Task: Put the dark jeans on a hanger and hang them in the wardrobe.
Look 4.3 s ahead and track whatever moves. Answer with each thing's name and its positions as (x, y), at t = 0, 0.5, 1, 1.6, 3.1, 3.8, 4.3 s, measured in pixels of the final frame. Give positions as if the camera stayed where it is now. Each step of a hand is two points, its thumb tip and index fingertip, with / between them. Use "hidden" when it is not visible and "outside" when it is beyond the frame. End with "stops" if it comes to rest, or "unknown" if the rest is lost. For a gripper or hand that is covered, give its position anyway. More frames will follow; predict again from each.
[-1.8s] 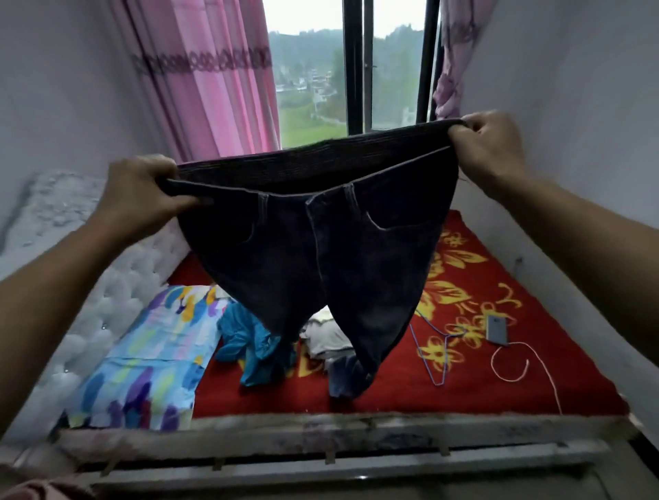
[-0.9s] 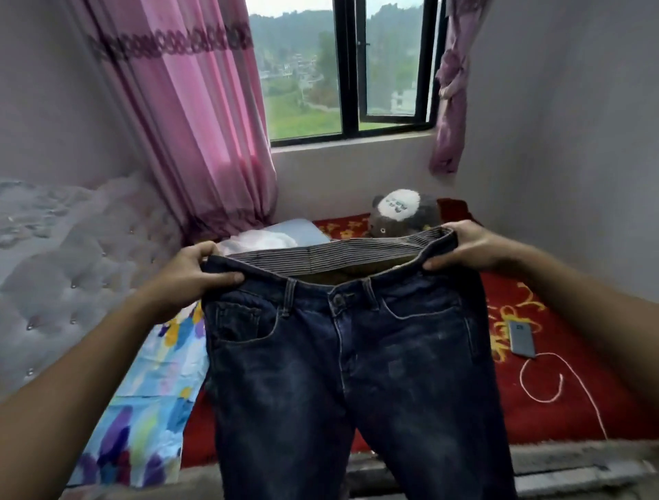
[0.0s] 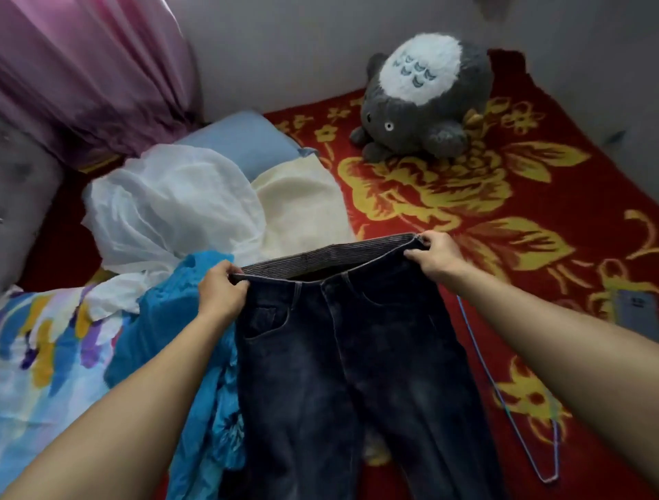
dark blue jeans: (355, 376) (360, 384) (350, 383) (293, 422) (309, 395) (293, 400) (288, 382)
blue wire hanger: (515, 397) (515, 397) (515, 397) (515, 397) (454, 300) (298, 277) (304, 297)
left hand: (243, 284)/(241, 277) (392, 296)/(407, 286) (381, 304)/(387, 299) (235, 346)/(252, 334) (338, 337)/(330, 315) (212, 289)/(222, 283) (283, 295)/(280, 275)
right hand: (403, 250)/(407, 246) (440, 369)/(459, 362) (420, 439)/(430, 419) outside/(250, 494) (461, 269)/(457, 283) (297, 304)/(296, 297) (293, 316)/(292, 307)

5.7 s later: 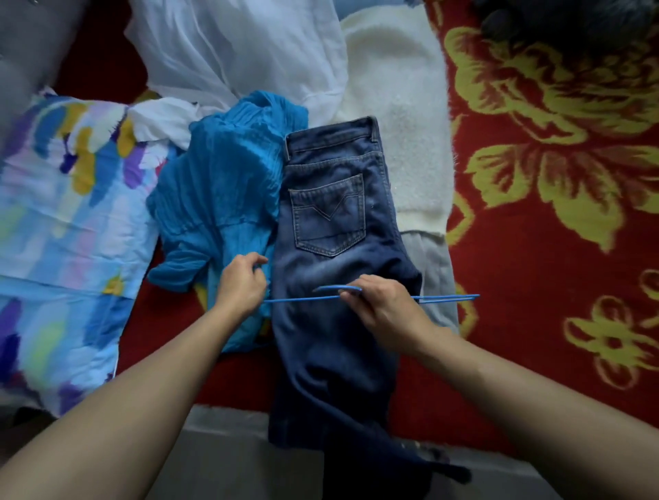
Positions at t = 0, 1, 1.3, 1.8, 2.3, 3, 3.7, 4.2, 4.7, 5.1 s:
dark blue jeans: (335, 314) hidden hidden hidden hidden (410, 119) outside hidden hidden hidden
turquoise pleated garment: (221, 201) (221, 201) (221, 201) (221, 201) (243, 340) (195, 257) (169, 292) stops
left hand: (254, 268)/(262, 260) outside unknown

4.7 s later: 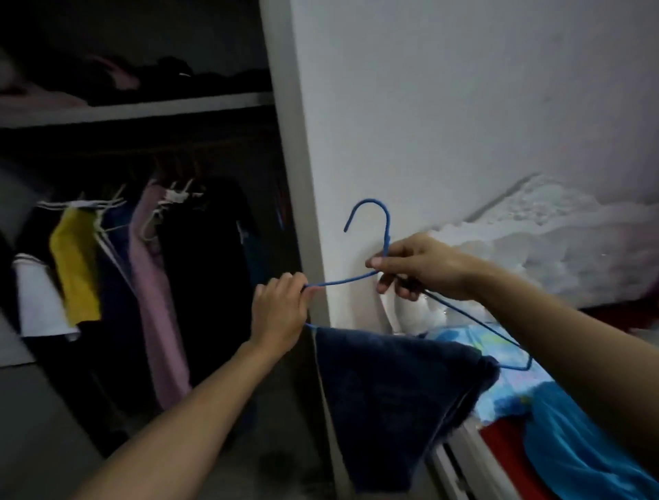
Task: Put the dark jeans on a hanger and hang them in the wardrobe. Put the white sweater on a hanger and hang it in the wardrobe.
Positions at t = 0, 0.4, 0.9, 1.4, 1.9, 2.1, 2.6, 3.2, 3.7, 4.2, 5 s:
dark blue jeans: (391, 392) (249, 383) (259, 290) (226, 247) (214, 255) (214, 255) (214, 255) (214, 255) hidden hidden hidden
blue wire hanger: (396, 304) (213, 282) (197, 207) (192, 176) (171, 187) (171, 187) (171, 187) (171, 187) hidden hidden hidden
blue wire hanger: hidden hidden hidden (145, 150) (145, 150) (181, 176) (186, 170) (145, 214) (353, 386) outside outside
left hand: (313, 284)/(301, 295) (166, 275)/(160, 262) (169, 236)/(168, 225) (177, 207)/(178, 200) (170, 202)/(170, 194) (175, 192)/(176, 188) (188, 203)/(189, 199) (210, 215)/(215, 200) (355, 333)/(366, 339) outside outside
right hand: (374, 263)/(373, 276) (259, 249)/(254, 266) (226, 197)/(216, 192) (230, 161)/(218, 158) (213, 174)/(215, 179) (258, 181)/(263, 171) (256, 170)/(260, 164) (243, 232)/(252, 243) (434, 411)/(453, 457) outside outside

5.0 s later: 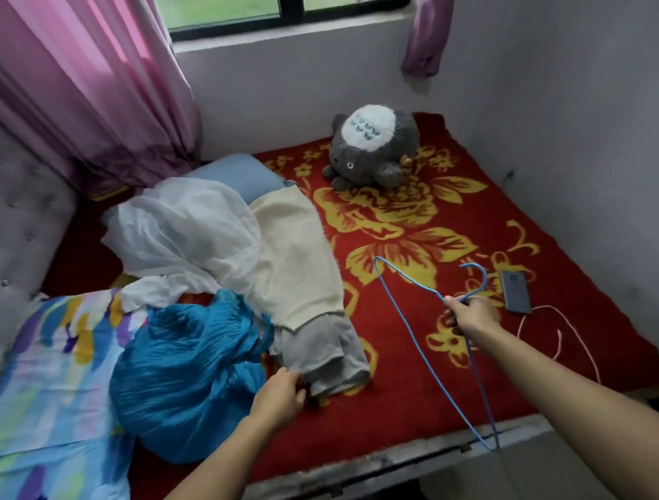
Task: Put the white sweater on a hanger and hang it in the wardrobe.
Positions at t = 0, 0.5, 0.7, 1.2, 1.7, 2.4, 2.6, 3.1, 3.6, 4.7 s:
blue wire hanger: (443, 335) (404, 296) (401, 310) (410, 301) (410, 301) (410, 301) (410, 301) (410, 301) (410, 301) (387, 267)
fluffy white sweater: (293, 258) (293, 258) (293, 258) (299, 255) (296, 286) (330, 378) (345, 434) (335, 463) (322, 370) (331, 366)
left hand: (306, 386)/(304, 385) (324, 329)/(320, 323) (308, 326)/(297, 307) (300, 304)/(297, 305) (284, 322)/(270, 338) (204, 278)/(212, 295) (181, 313)/(186, 349) (279, 422)/(268, 417) (271, 309)/(267, 314) (281, 318)/(277, 320)
right hand: (447, 299)/(448, 311) (417, 273)/(415, 281) (420, 292)/(421, 305) (339, 318)/(339, 291) (344, 299)/(337, 306) (364, 341)/(370, 325) (428, 386)/(421, 359) (384, 448)/(385, 391) (350, 293)/(354, 302) (394, 244)/(394, 259)

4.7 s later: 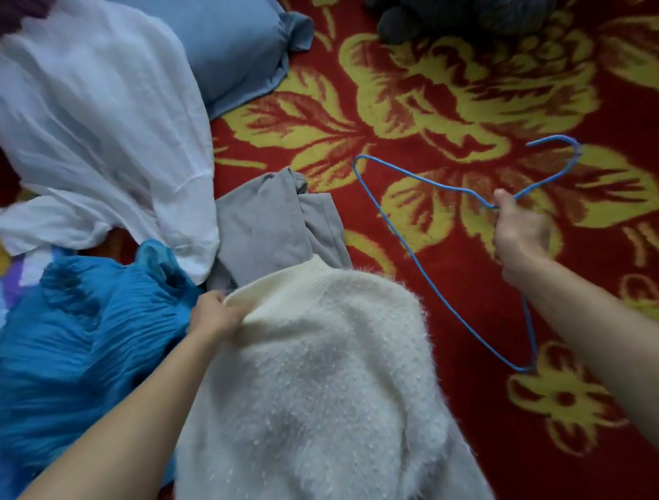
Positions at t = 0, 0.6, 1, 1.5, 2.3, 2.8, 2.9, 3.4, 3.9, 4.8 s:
blue wire hanger: (468, 242) (248, 160) (225, 210) (304, 254) (288, 281) (292, 277) (298, 273) (292, 259) (283, 271) (289, 256)
fluffy white sweater: (324, 397) (300, 408) (289, 392) (304, 383) (300, 412) (306, 407) (305, 402) (290, 399) (281, 410) (310, 398)
left hand: (243, 309)/(235, 311) (223, 310)/(220, 326) (204, 306)/(199, 318) (193, 307)/(197, 290) (183, 308)/(180, 301) (207, 357)/(202, 366) (202, 347)/(192, 362) (151, 320)/(150, 331) (175, 355)/(176, 354) (237, 298)/(223, 306)
right hand: (500, 188)/(487, 222) (292, 117)/(287, 139) (268, 186)/(273, 200) (330, 245)/(337, 260) (287, 264)/(315, 283) (295, 261)/(297, 281) (300, 262)/(310, 281) (292, 255)/(295, 271) (278, 279)/(286, 297) (305, 243)/(322, 231)

